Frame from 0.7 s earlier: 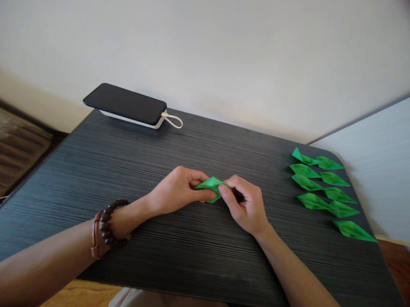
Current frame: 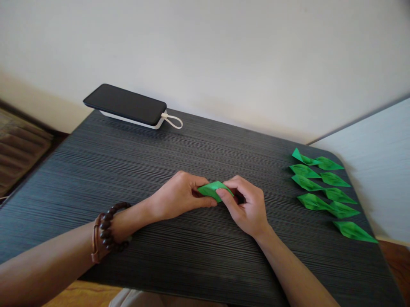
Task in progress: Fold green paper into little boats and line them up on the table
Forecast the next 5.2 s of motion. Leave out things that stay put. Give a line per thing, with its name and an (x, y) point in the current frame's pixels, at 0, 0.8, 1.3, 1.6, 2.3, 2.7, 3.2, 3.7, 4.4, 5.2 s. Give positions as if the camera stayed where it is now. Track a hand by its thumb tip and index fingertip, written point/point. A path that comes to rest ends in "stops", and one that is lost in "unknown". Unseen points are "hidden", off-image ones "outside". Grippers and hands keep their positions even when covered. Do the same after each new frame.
green folded paper: (215, 190) (218, 192) (215, 188) (210, 186) (210, 188) (210, 185) (210, 186) (209, 191) (206, 183) (209, 190)
left hand: (215, 202)/(205, 203) (217, 192)/(214, 204) (217, 194)/(220, 187) (217, 190)/(219, 184) (219, 190)/(221, 181) (219, 191)/(224, 180) (218, 190)/(223, 182) (218, 188)/(222, 183) (214, 176)/(215, 175) (217, 185)/(220, 174)
right hand: (219, 191)/(221, 194) (225, 190)/(223, 195) (224, 190)/(219, 185) (222, 190)/(216, 185) (224, 189)/(219, 186) (223, 186)/(221, 187) (223, 187)/(223, 188) (223, 186)/(223, 185) (222, 186)/(221, 192) (221, 189)/(220, 196)

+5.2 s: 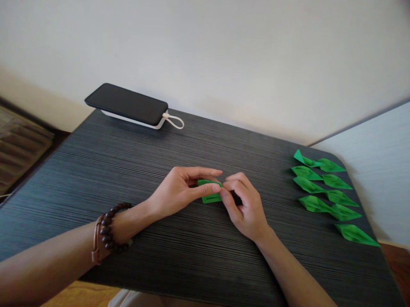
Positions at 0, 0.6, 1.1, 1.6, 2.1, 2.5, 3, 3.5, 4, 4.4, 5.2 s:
green folded paper: (211, 191) (213, 183) (217, 192) (218, 195) (219, 193) stops
left hand: (219, 186)/(222, 175) (219, 189)/(221, 176) (218, 203)/(217, 201) (217, 186)/(215, 203) (215, 184)/(217, 194) (211, 190)/(220, 180) (211, 193)/(211, 190) (211, 193)/(216, 189) (211, 189)/(218, 182) (212, 188)/(215, 186) (209, 189)/(217, 187)
right hand: (223, 190)/(222, 197) (224, 191)/(225, 200) (226, 189)/(225, 196) (224, 188)/(226, 197) (227, 185)/(233, 200) (224, 186)/(227, 188) (226, 204)/(222, 187) (230, 190)/(224, 189) (227, 185)/(225, 188) (226, 182)/(226, 186) (225, 183)/(228, 184)

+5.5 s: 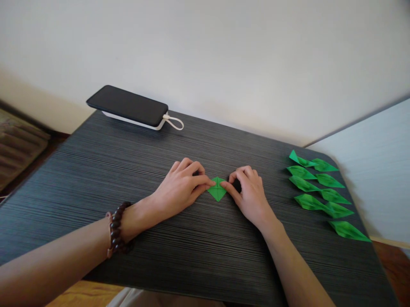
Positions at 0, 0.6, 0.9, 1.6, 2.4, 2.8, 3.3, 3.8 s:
green folded paper: (217, 189) (219, 188) (220, 184) (221, 179) (214, 182) (216, 181) (217, 181) (215, 186)
right hand: (224, 183)/(230, 183) (229, 183)/(231, 183) (226, 186)/(226, 178) (227, 183)/(222, 174) (223, 187)/(223, 193) (227, 186)/(224, 194) (227, 184)/(226, 194) (223, 186)/(221, 185)

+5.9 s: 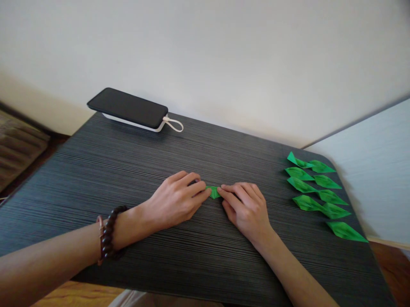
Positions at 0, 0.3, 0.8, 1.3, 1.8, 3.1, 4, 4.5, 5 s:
green folded paper: (214, 192) (212, 191) (213, 194) (213, 191) (210, 189) (209, 188) (208, 183) (208, 185) (206, 192)
left hand: (203, 198)/(211, 192) (195, 202)/(213, 194) (209, 200)/(206, 199) (208, 191)/(213, 191) (207, 188)/(210, 189) (206, 181)/(210, 186) (208, 183)/(213, 176) (206, 178)/(203, 177) (207, 180)/(206, 180)
right hand: (226, 197)/(218, 191) (225, 195)/(213, 187) (220, 195)/(216, 188) (219, 195)/(218, 190) (219, 190)/(218, 199) (219, 192)/(217, 198) (213, 198)/(216, 207) (215, 198)/(218, 209) (214, 200)/(217, 211)

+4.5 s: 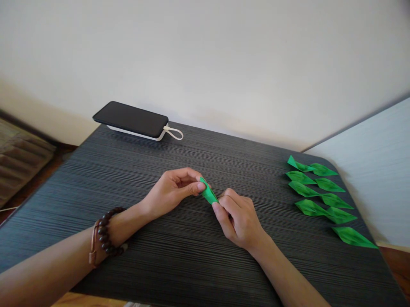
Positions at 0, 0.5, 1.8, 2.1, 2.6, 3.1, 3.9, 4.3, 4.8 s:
left hand: (206, 186)/(204, 184) (207, 188)/(207, 188) (208, 194)/(216, 182) (206, 194)/(212, 182) (205, 198)/(214, 191) (200, 196)/(210, 187) (210, 197)/(212, 182) (207, 193)/(211, 179) (211, 194)/(212, 193)
right hand: (216, 206)/(219, 217) (215, 207)/(218, 219) (216, 200)/(216, 197) (217, 199)/(217, 196) (214, 199)/(217, 199) (218, 200)/(219, 199) (220, 202)/(213, 198) (224, 203)/(214, 197) (217, 199)/(218, 201)

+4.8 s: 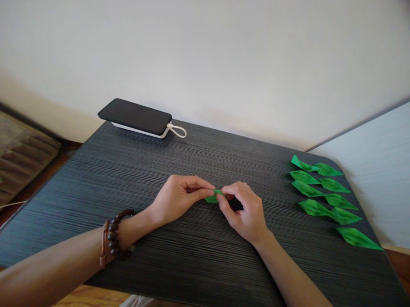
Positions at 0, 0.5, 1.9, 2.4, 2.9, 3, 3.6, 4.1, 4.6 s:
left hand: (214, 192)/(215, 191) (215, 198)/(218, 192) (214, 191)/(216, 194) (215, 193)/(215, 194) (214, 193)/(215, 193) (215, 195)/(216, 194) (216, 195)/(217, 195) (217, 200)/(217, 192) (216, 202)/(216, 204)
right hand: (220, 197)/(221, 199) (221, 198)/(219, 204) (219, 199)/(230, 211) (216, 204)/(223, 214) (212, 208)/(216, 214) (215, 204)/(219, 215) (215, 206)/(218, 214) (222, 196)/(230, 210) (222, 198)/(223, 210)

